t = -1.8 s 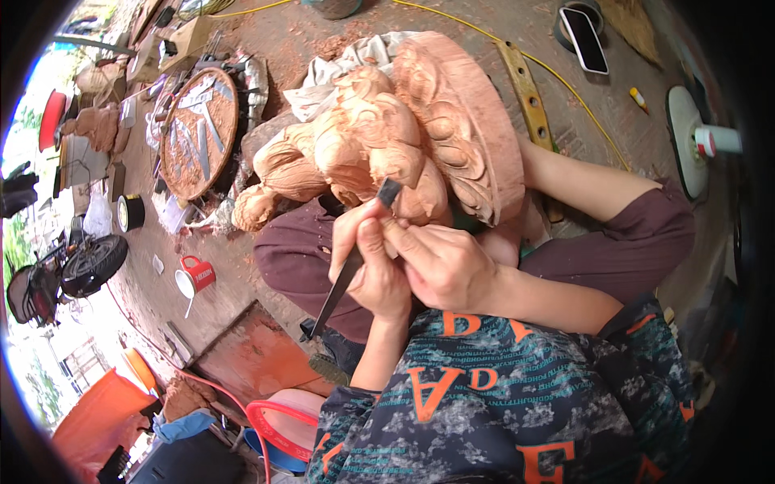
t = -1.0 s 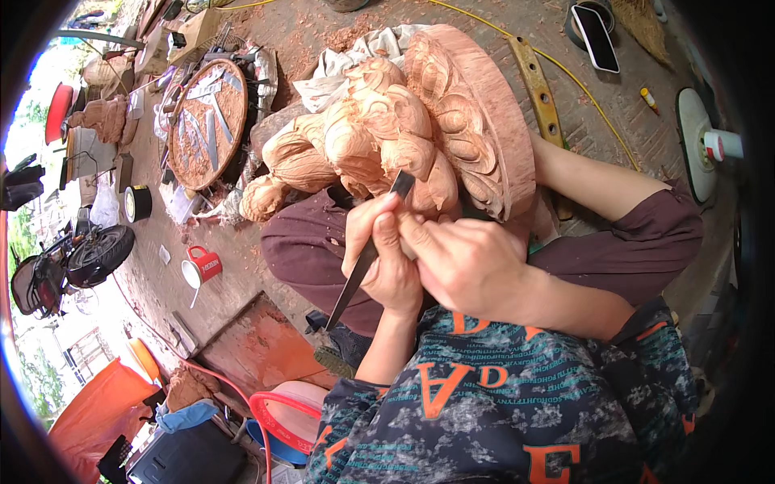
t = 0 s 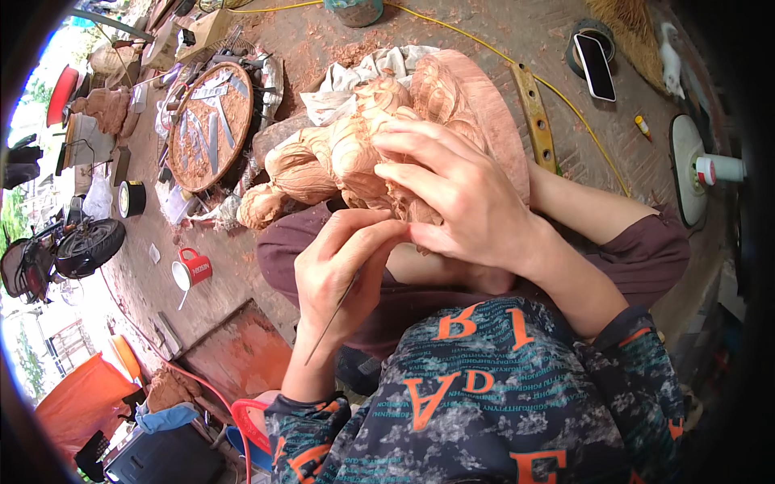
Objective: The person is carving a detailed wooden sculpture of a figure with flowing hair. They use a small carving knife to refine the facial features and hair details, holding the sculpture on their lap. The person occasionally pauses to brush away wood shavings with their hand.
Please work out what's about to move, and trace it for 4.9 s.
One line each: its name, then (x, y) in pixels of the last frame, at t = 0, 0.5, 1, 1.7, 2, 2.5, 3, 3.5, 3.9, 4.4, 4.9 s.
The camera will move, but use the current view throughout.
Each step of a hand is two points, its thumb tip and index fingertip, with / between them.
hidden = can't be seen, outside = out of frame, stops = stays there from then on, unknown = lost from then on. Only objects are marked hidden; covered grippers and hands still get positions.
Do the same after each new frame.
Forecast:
flat steel carving knife: (352, 284) (327, 253) (339, 252) (441, 284) (545, 280) (527, 177) (508, 157) (520, 161) (524, 176) (579, 204) (527, 194)
left hand: (393, 236)/(401, 218) (373, 221)/(380, 206) (384, 221)/(391, 208) (462, 243)/(461, 234) (542, 270)/(555, 253) (579, 195)/(570, 177) (598, 149)/(550, 155) (621, 151)/(569, 153) (522, 177)/(539, 104) (574, 231)/(595, 197) (590, 237)/(583, 217)
right hand: (409, 214)/(389, 163) (389, 200)/(400, 172) (393, 203)/(405, 173) (475, 244)/(479, 213) (506, 240)/(504, 205) (492, 184)/(489, 173) (461, 164)/(465, 155) (466, 160)/(474, 155) (514, 189)/(521, 204) (509, 202)/(511, 183) (486, 204)/(496, 195)

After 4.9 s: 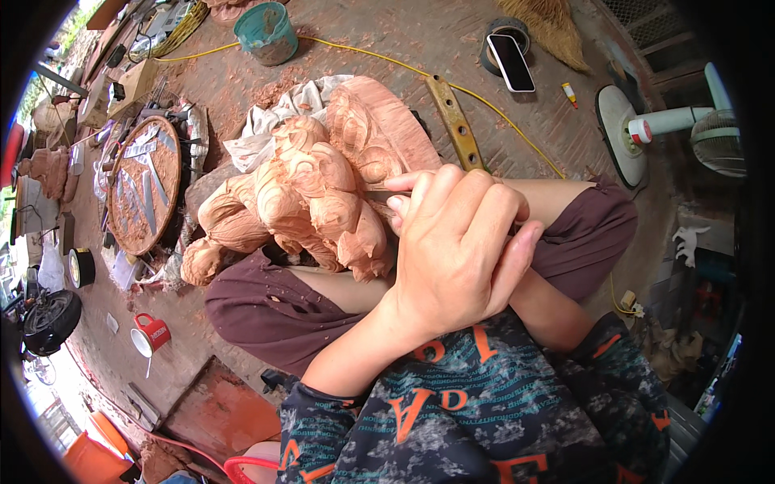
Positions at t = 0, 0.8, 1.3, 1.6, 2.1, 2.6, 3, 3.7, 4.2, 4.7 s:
flat steel carving knife: (451, 203) (450, 214) (445, 225) (446, 230) (448, 229) (442, 315) (397, 348) (366, 348) (360, 352) (346, 348)
left hand: (524, 229)/(511, 213) (530, 228)/(524, 220) (519, 229)/(521, 216) (521, 244)/(521, 230) (534, 261)/(536, 227) (429, 315)/(445, 279) (399, 310)/(402, 295) (370, 316)/(372, 288) (366, 324)/(368, 299) (362, 325)/(363, 302)
right hand: (413, 221)/(422, 211) (416, 224)/(427, 212) (418, 204)/(432, 192) (399, 128)/(411, 118) (440, 227)/(455, 213) (441, 346)/(462, 346) (408, 296)/(398, 272) (367, 266)/(345, 243) (365, 270)/(348, 246) (362, 277)/(344, 240)

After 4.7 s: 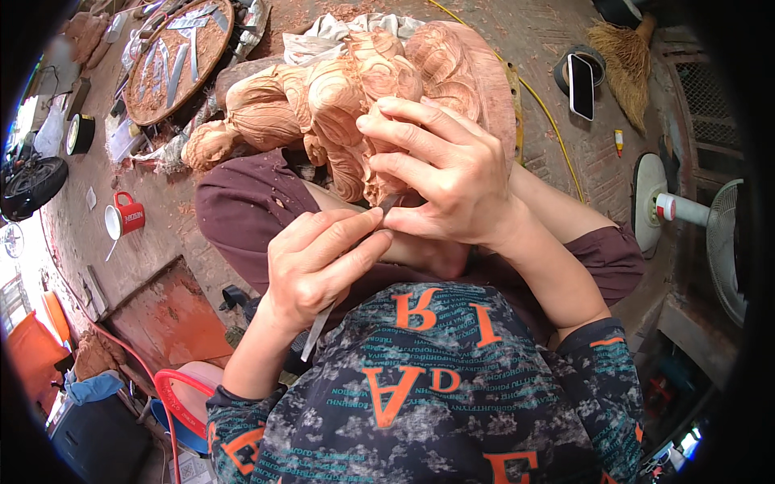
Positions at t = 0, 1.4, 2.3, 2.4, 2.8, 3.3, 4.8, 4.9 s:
flat steel carving knife: (343, 278) (389, 283) (361, 289) (375, 286) (338, 278) (343, 281) (346, 272) (344, 272)
left hand: (368, 259)/(382, 233) (393, 236)/(411, 223) (384, 254)/(395, 228) (384, 252)/(396, 229) (376, 252)/(389, 225) (381, 235)/(396, 216) (381, 229)/(387, 216) (380, 226)/(386, 212)
right hand: (389, 206)/(388, 159) (403, 191)/(384, 153) (389, 198)/(384, 167) (389, 198)/(384, 166) (384, 190)/(391, 175) (392, 194)/(391, 167) (385, 280)/(393, 224) (381, 279)/(385, 225)

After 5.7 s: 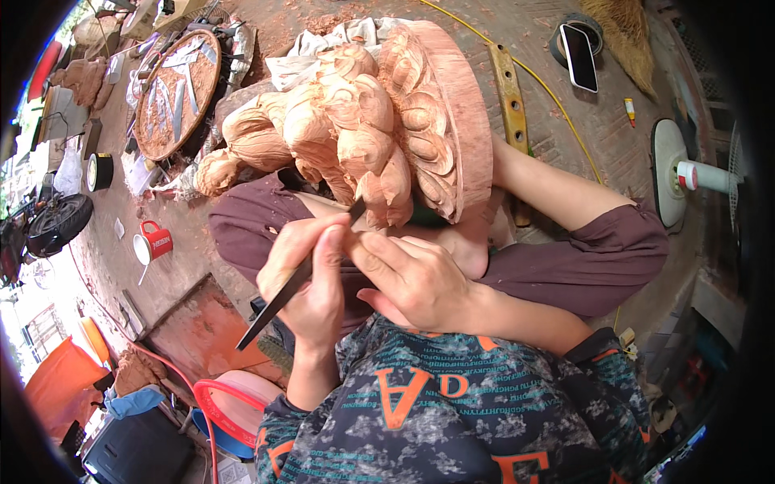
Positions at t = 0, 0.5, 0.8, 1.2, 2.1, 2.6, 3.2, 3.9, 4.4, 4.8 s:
flat steel carving knife: (302, 273) (333, 284) (336, 287) (311, 288) (311, 289) (327, 283) (314, 270) (342, 285) (331, 286) (346, 283)
left hand: (340, 227)/(344, 217) (368, 241)/(369, 228) (370, 245)/(370, 227) (355, 250)/(357, 233) (356, 226)/(358, 215) (365, 235)/(366, 218) (351, 219)/(355, 205) (368, 223)/(372, 207) (348, 266)/(342, 249) (365, 250)/(379, 238)
right hand: (372, 292)/(353, 248) (385, 298)/(369, 257) (381, 300)/(367, 262) (372, 306)/(354, 264) (383, 292)/(362, 237) (381, 288)/(367, 241) (380, 281)/(359, 224) (388, 270)/(370, 222) (387, 269)/(353, 227) (404, 242)/(368, 212)

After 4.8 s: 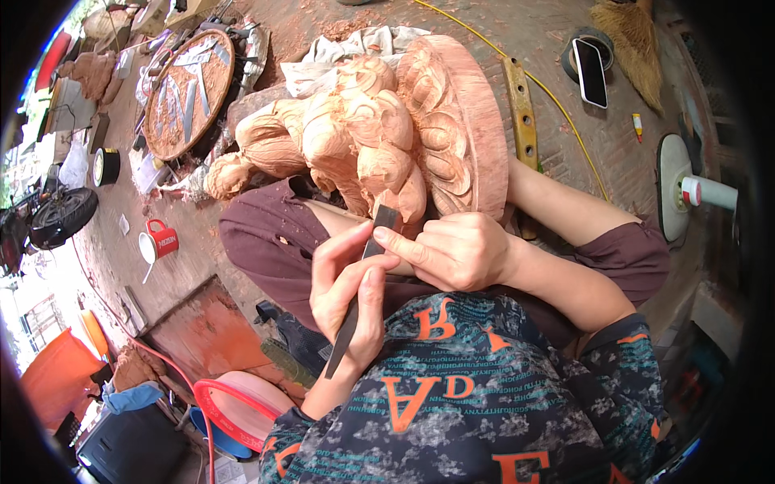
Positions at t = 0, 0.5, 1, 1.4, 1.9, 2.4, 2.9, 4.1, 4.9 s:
flat steel carving knife: (358, 293) (350, 283) (355, 285) (360, 282) (360, 281) (344, 301) (322, 287) (296, 263) (286, 259)
left hand: (379, 261)/(393, 250) (369, 248)/(376, 234) (369, 246)/(378, 225) (372, 247)/(380, 226) (370, 249)/(381, 228) (367, 251)/(377, 236) (353, 246)/(365, 232) (336, 232)/(351, 221) (337, 229)/(352, 219)
right hand: (416, 254)/(383, 224) (407, 245)/(379, 211) (408, 246)/(386, 210) (413, 252)/(388, 220) (413, 248)/(386, 215) (414, 251)/(384, 222) (408, 251)/(377, 217) (398, 247)/(372, 209) (394, 249)/(371, 210)

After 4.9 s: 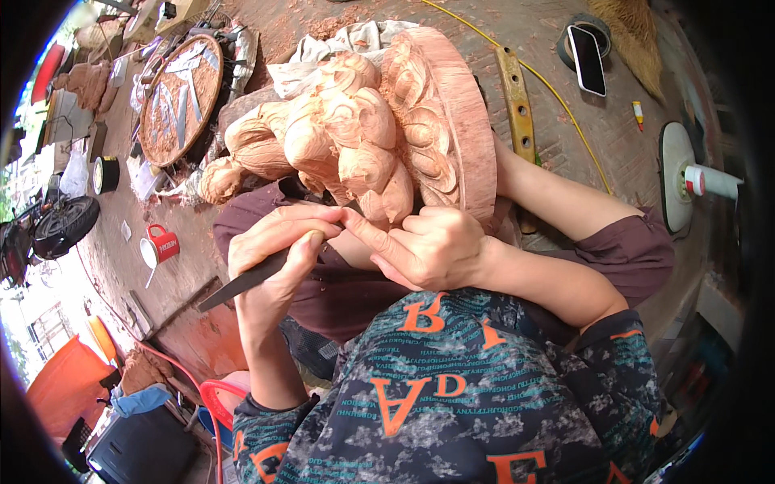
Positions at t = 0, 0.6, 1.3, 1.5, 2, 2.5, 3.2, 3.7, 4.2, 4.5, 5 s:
flat steel carving knife: (276, 261) (280, 269) (315, 279) (319, 274) (302, 282) (302, 289) (335, 298) (317, 291) (312, 287) (300, 290) (323, 287)
left hand: (325, 230)/(341, 220) (325, 231)/(339, 224) (339, 248)/(348, 235) (345, 243)/(354, 231) (340, 247)/(352, 235) (340, 253)/(349, 239) (367, 260)/(373, 240) (359, 254)/(365, 239) (357, 258)/(366, 241) (345, 259)/(349, 245) (355, 257)/(362, 242)
right hand: (387, 248)/(361, 210) (387, 252)/(357, 211) (389, 254)/(362, 223) (393, 256)/(366, 223) (388, 258)/(364, 234) (390, 262)/(362, 238) (389, 300)/(373, 258) (385, 307)/(372, 257) (381, 310)/(368, 262) (371, 310)/(360, 265) (384, 298)/(369, 259)

